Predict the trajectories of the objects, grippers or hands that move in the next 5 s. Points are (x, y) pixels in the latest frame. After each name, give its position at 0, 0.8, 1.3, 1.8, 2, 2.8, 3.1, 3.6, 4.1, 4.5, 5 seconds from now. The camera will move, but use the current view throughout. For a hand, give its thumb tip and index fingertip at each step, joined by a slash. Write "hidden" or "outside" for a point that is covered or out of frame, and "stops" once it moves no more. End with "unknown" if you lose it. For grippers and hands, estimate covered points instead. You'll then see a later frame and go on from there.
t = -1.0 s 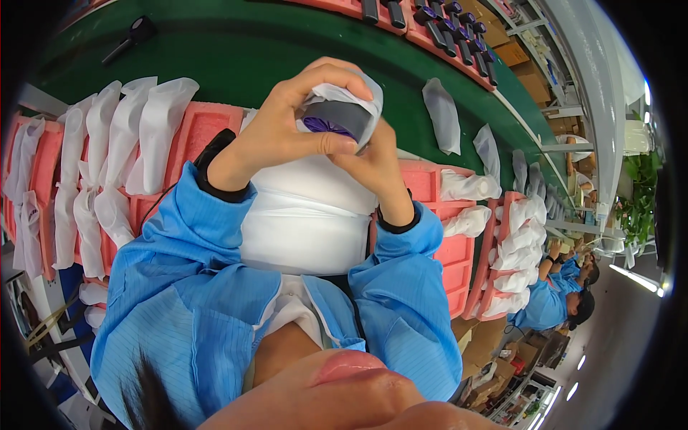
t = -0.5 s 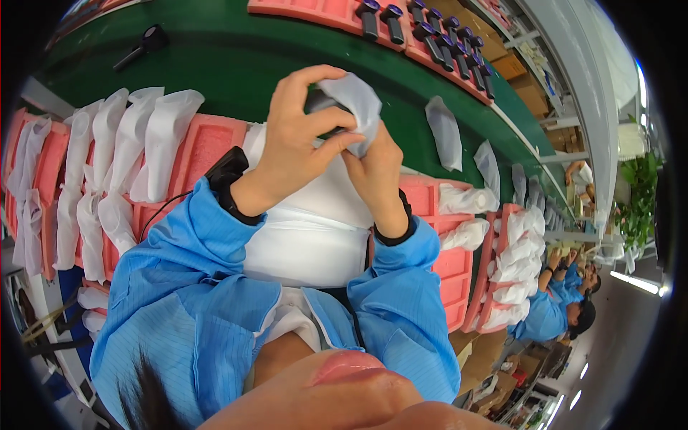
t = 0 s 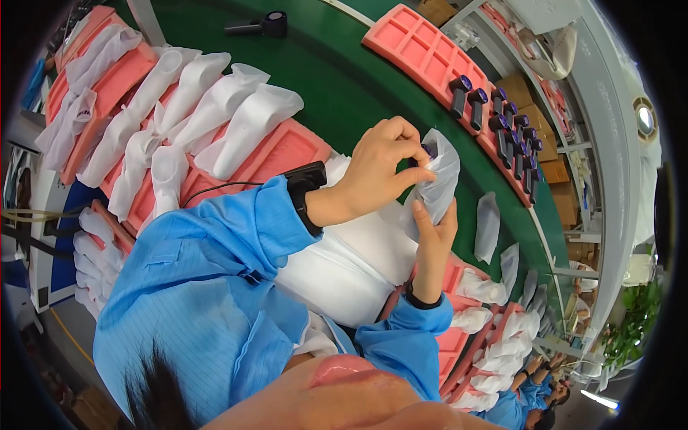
handheld fan in translucent white sleeve: (435, 177) (449, 177) (450, 180) (451, 182) (448, 180) (491, 224) stops
dark gray handheld fan with purple ring: (263, 26) (263, 26) (263, 26) (263, 26) (294, 36) (488, 240) (479, 232) (480, 233) (514, 244) (538, 259) (536, 259)
left hand: (423, 175)/(416, 163) (397, 255)/(399, 237) (399, 248)/(401, 234) (360, 49)/(351, 27) (291, 45)/(292, 17) (435, 219)/(458, 166) (441, 222)/(457, 179) (446, 187)/(456, 176) (444, 214)/(468, 193) (404, 247)/(404, 233) (401, 239)/(397, 230)
right hand: (417, 203)/(428, 189) (437, 209)/(454, 187) (437, 213)/(454, 189) (435, 208)/(450, 188) (426, 202)/(440, 184) (418, 213)/(466, 186) (423, 215)/(460, 188) (421, 212)/(455, 185) (456, 210)/(487, 203) (479, 224)/(515, 226) (474, 225)/(508, 213)

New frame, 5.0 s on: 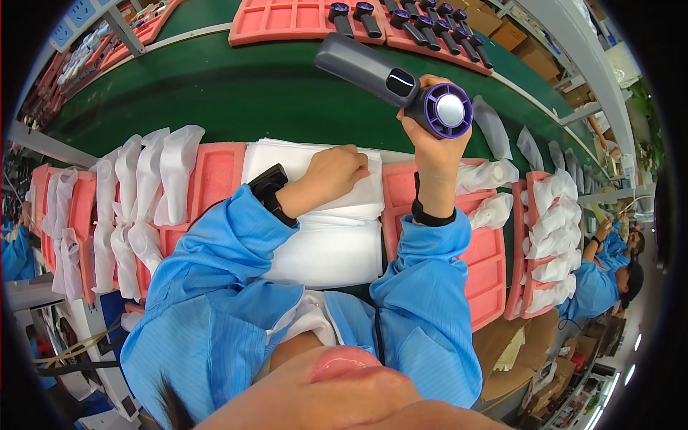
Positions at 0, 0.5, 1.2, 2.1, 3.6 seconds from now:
dark gray handheld fan with purple ring: (400, 85) (384, 104) (386, 126) (368, 111) (320, 107)
translucent white sleeve bag: (312, 174) (314, 175) (331, 134) (357, 107) (318, 105)
left hand: (366, 178)/(357, 172) (365, 175)/(359, 167) (332, 110)/(330, 111) (346, 139)/(362, 113) (277, 79)/(266, 74)
right hand: (402, 118)/(426, 81) (397, 127)/(421, 91) (407, 148)/(406, 97) (351, 122)/(385, 82) (332, 149)/(336, 130)

